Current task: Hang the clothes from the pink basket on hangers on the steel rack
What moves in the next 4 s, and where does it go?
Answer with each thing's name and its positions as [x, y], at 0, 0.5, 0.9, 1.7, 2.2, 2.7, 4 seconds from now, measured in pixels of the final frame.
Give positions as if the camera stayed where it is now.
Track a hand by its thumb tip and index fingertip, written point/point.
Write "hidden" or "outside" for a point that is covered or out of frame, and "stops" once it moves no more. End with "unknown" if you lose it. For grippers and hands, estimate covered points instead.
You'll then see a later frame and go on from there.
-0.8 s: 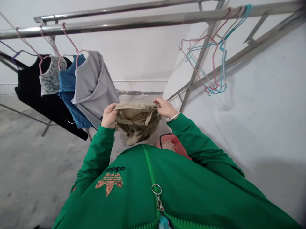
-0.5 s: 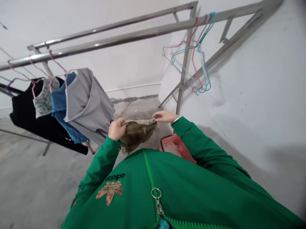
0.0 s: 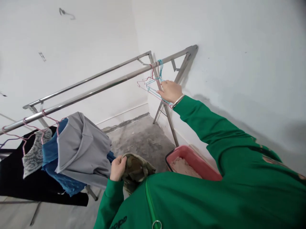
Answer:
khaki shorts: [136, 170] [134, 170] [131, 165] [125, 159] [142, 163] [140, 155] [140, 164]
pink wire hanger: [151, 87] [150, 84] [148, 90] [142, 158] [148, 148] [144, 133] [139, 148]
left hand: [126, 156]/[124, 163] [123, 155]/[120, 163] [117, 146]/[117, 151] [119, 144]/[120, 147] [132, 151]/[131, 146] [125, 146]/[127, 145] [122, 160]/[123, 152]
right hand: [157, 93]/[160, 88] [160, 90]/[158, 91] [162, 101]/[159, 102] [144, 153]/[144, 158] [142, 147]/[143, 151] [150, 147]/[151, 146] [160, 143]/[156, 132]

